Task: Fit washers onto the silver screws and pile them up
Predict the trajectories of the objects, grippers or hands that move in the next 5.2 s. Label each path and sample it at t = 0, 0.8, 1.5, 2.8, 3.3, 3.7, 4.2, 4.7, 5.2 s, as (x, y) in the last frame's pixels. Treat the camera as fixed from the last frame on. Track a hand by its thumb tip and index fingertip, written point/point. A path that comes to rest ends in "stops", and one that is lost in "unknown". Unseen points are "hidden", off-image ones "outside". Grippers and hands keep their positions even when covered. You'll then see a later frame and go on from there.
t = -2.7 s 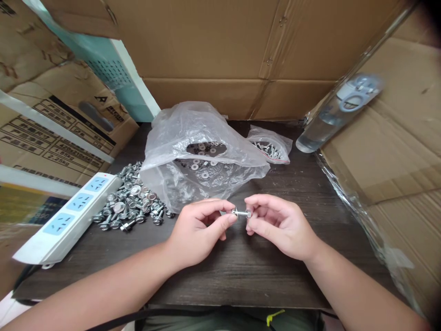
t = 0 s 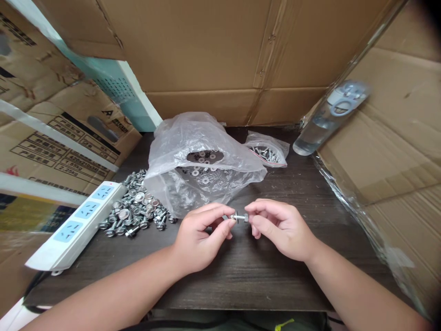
left hand: (232, 222)/(237, 217) (230, 225)/(237, 219) (232, 225)/(236, 219) (234, 228)/(242, 225) (232, 222)/(237, 217) (235, 226)/(242, 223) (234, 223)/(239, 220) (231, 221)/(236, 217) (234, 224)/(240, 221)
right hand: (252, 217)/(245, 218) (251, 225)/(246, 215) (253, 219)/(246, 219) (248, 226)/(246, 230) (252, 224)/(247, 212) (249, 220)/(245, 228) (246, 227)/(243, 221) (253, 216)/(248, 222) (245, 223)/(241, 224)

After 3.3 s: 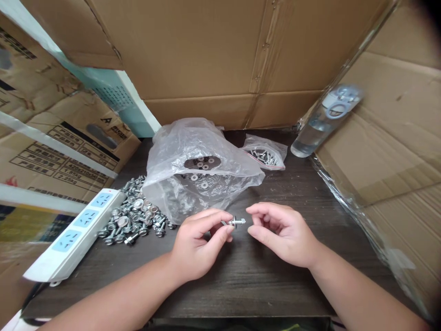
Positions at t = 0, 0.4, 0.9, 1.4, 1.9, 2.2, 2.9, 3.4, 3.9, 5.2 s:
silver screw with washer and nut: (236, 222) (239, 227) (238, 224) (236, 225) (239, 224) (237, 223) (239, 225) (239, 226) (237, 224) (240, 230)
left hand: (232, 228)/(236, 223) (234, 232)/(241, 230) (233, 230)/(238, 227) (231, 228)/(235, 223) (234, 230)/(239, 227) (233, 228)/(236, 224) (236, 229)/(239, 226) (237, 231)/(240, 227) (234, 229)/(236, 225) (236, 235)/(244, 231)
right hand: (251, 230)/(246, 217) (248, 226)/(244, 234) (246, 233)/(242, 227) (252, 222)/(247, 228) (245, 230)/(241, 230) (251, 226)/(245, 226) (250, 224)/(248, 234) (246, 229)/(246, 238) (254, 224)/(246, 221) (247, 234)/(243, 239)

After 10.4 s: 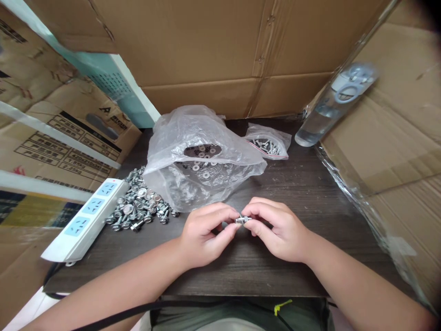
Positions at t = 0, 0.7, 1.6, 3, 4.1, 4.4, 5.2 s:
right hand: (247, 222)/(245, 224) (249, 219)/(243, 218) (247, 221)/(243, 220) (247, 220)/(240, 214) (245, 224)/(240, 215) (246, 223)/(241, 222) (248, 221)/(240, 219)

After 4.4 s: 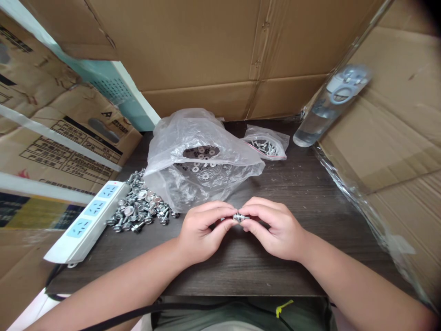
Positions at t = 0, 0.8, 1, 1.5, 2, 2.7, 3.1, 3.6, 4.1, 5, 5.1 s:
right hand: (245, 222)/(239, 221) (247, 220)/(238, 218) (246, 219)/(238, 221) (243, 214)/(247, 229) (245, 220)/(241, 223) (244, 221)/(241, 220) (243, 214)/(251, 234) (245, 220)/(240, 221) (244, 211)/(247, 227) (245, 219)/(241, 223) (244, 217)/(243, 225)

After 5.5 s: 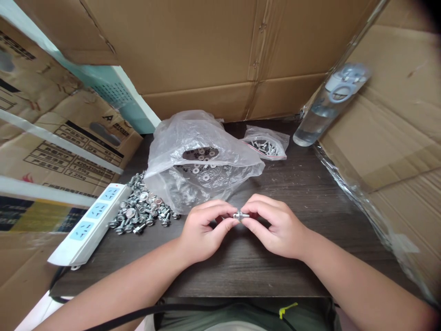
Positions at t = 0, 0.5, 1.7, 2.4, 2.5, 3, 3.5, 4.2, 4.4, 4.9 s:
right hand: (247, 220)/(242, 219) (243, 217)/(251, 233) (246, 224)/(241, 220) (244, 220)/(242, 222) (245, 222)/(241, 220) (244, 221)/(248, 232) (245, 223)/(242, 221) (246, 223)/(240, 219) (246, 223)/(240, 219) (245, 220)/(247, 229)

